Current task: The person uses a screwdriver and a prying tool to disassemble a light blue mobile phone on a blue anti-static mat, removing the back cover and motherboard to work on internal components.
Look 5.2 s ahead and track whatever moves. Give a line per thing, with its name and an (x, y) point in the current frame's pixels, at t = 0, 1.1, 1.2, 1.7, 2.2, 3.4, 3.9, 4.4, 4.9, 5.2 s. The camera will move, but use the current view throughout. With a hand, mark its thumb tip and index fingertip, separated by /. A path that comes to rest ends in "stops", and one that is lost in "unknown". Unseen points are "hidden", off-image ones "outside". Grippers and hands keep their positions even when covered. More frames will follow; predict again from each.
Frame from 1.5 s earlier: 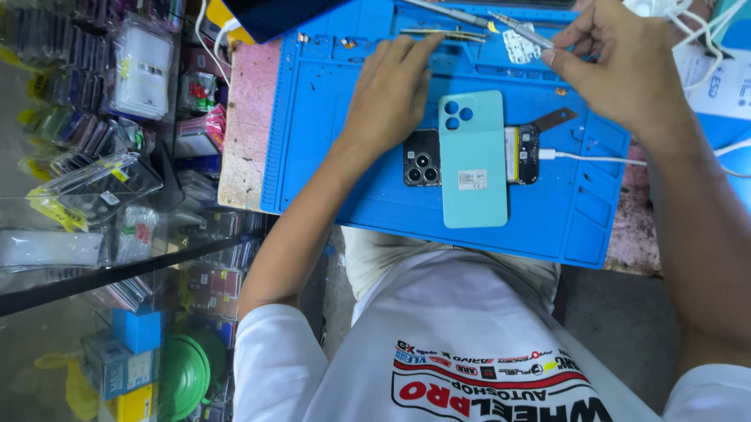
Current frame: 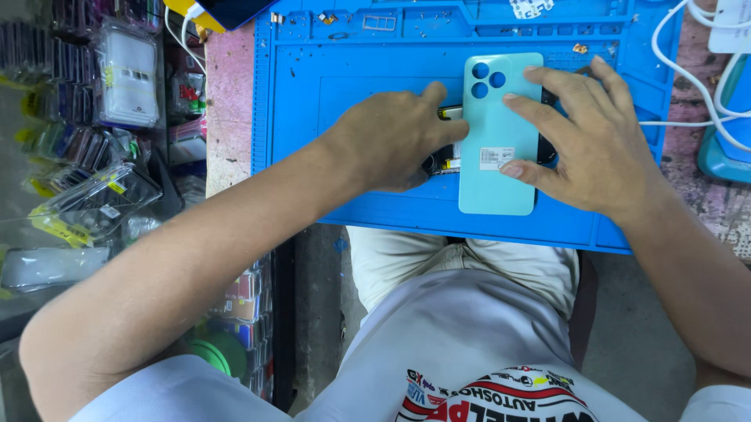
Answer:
light blue phone back cover: (500, 134) (503, 101) (498, 94) (508, 105) (512, 102) (416, 34) (404, 24) (406, 38) stops
opened phone body with battery: (453, 143) (460, 132) (461, 126) (468, 141) (468, 141) (476, 130) (473, 130) (473, 130) (495, 139) (495, 156)
black motherboard cover with camera lenses: (425, 166) (356, 56) (356, 56) (356, 56) (356, 56) (356, 56) hidden hidden hidden hidden
left hand: (423, 175)/(451, 130) (406, 170)/(389, 119) (399, 167)/(380, 116) (390, 174)/(376, 127) (386, 176)/(375, 130) (376, 78)/outside (361, 37)/(365, 47) (380, 142)/(365, 86) (436, 181)/(433, 116) (433, 176)/(435, 148)
right hand: (501, 172)/(513, 104) (452, 171)/(451, 150) (446, 175)/(446, 153) (483, 200)/(508, 138) (504, 177)/(536, 115) (498, 139)/(493, 120) (469, 83)/(476, 71) (513, 80)/(502, 61) (519, 184)/(526, 105) (530, 167)/(517, 140)

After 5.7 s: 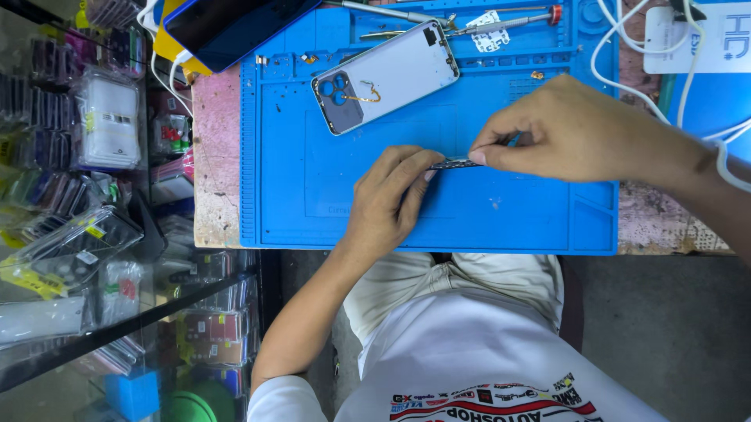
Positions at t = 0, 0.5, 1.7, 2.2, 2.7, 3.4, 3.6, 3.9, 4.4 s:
opened phone body with battery: (467, 162) (461, 160) (489, 146) (472, 158) (475, 146) (472, 145) (476, 144) (483, 135) (482, 137)
right hand: (493, 162)/(488, 152) (476, 159)/(468, 149) (488, 140)/(489, 137) (470, 162)/(471, 155) (481, 141)/(483, 135) (477, 143)/(481, 137) (478, 141)/(486, 139) (481, 121)/(487, 124) (481, 120)/(482, 124)

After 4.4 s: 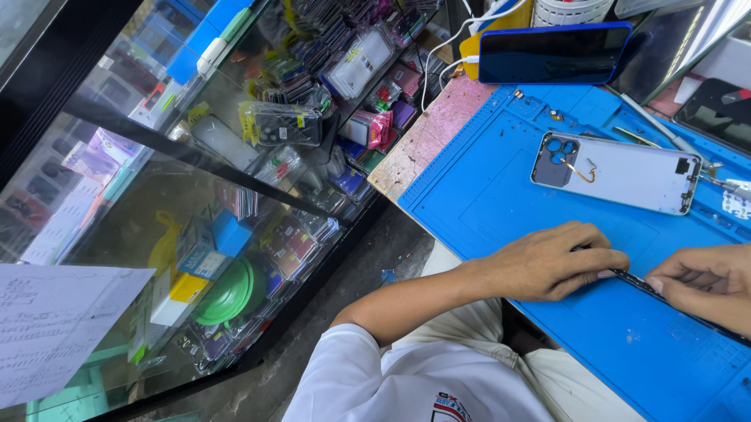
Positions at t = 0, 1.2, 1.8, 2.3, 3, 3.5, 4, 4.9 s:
opened phone body with battery: (657, 295) (654, 285) (626, 291) (618, 288) (622, 286) (624, 289) (628, 293) (617, 288)
left hand: (601, 280)/(626, 266) (600, 270)/(624, 254) (591, 279)/(617, 273) (587, 279)/(608, 268) (598, 278)/(614, 270) stops
right hand: (651, 283)/(646, 287) (654, 269)/(653, 275) (651, 305)/(640, 292) (646, 303)/(636, 287) (650, 302)/(643, 295) (645, 301)/(638, 286) (632, 296)/(630, 291) (635, 302)/(639, 290)

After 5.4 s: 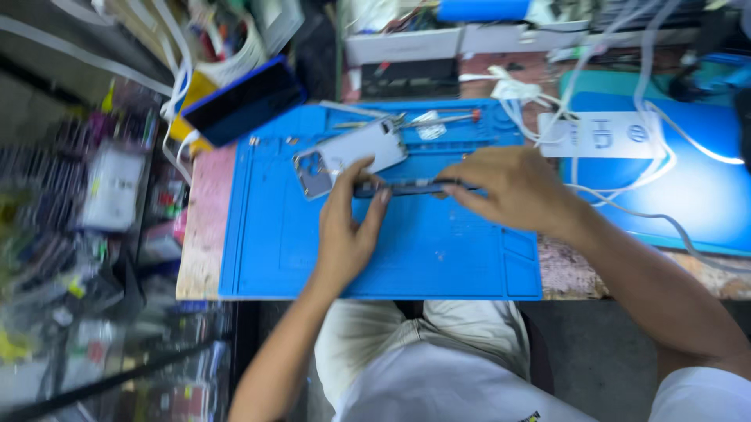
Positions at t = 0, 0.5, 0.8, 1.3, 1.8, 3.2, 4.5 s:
opened phone body with battery: (417, 188) (440, 195) (442, 197) (431, 208) (424, 236) (406, 225) (431, 231)
white charging cable: (610, 197) (609, 174) (606, 181) (603, 185) (591, 233) stops
left hand: (387, 194)/(373, 161) (387, 209)/(395, 193) (389, 206)/(397, 192) (382, 216)/(387, 204) (389, 270)/(368, 227) (380, 267)/(373, 219) (392, 265)/(391, 226)
right hand: (451, 192)/(448, 180) (485, 199)/(486, 181) (493, 205)/(482, 179) (497, 193)/(496, 169) (464, 219)/(462, 207) (425, 253)/(414, 212) (467, 263)/(473, 213)

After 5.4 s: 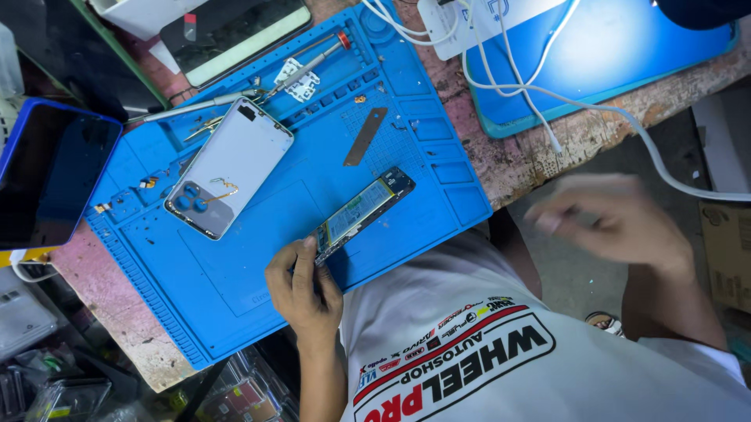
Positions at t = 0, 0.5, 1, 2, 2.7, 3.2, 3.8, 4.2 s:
opened phone body with battery: (358, 213) (348, 219) (356, 233) stops
white charging cable: (534, 108) hidden hidden (484, 138) (480, 137) (477, 139) (481, 123) (475, 145)
left hand: (317, 257)/(311, 237) (321, 253)/(303, 237) (326, 260)/(308, 249) (337, 272)/(313, 266) (366, 269)/(316, 267) (365, 269)/(315, 267) (356, 265)/(313, 262) (334, 264)/(312, 259)

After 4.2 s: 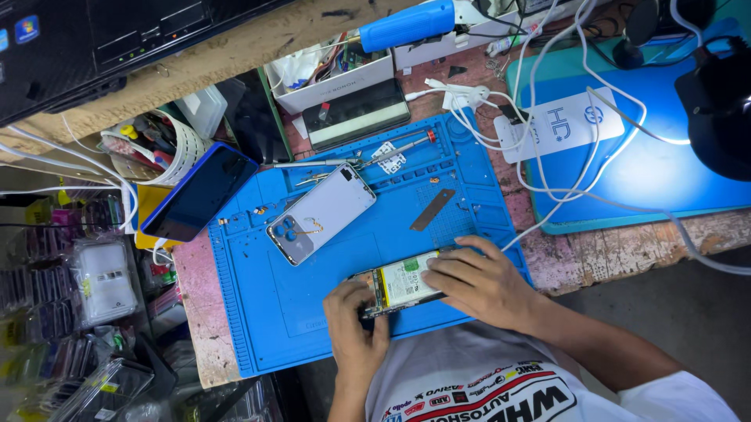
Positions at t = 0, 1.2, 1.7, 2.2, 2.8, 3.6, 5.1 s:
opened phone body with battery: (407, 282) (411, 285) (407, 282) (410, 282) (410, 280) (409, 280) (401, 260)
left hand: (381, 306)/(366, 294) (383, 309)/(362, 292) (386, 305)/(362, 293) (388, 303)/(363, 294) (387, 303)/(363, 294) (388, 304)/(364, 294) (370, 278)/(351, 259)
right hand: (446, 300)/(431, 274) (443, 286)/(436, 271) (439, 275)/(436, 267) (439, 277)/(437, 268) (440, 276)/(438, 267) (439, 276)/(439, 268) (431, 260)/(426, 245)

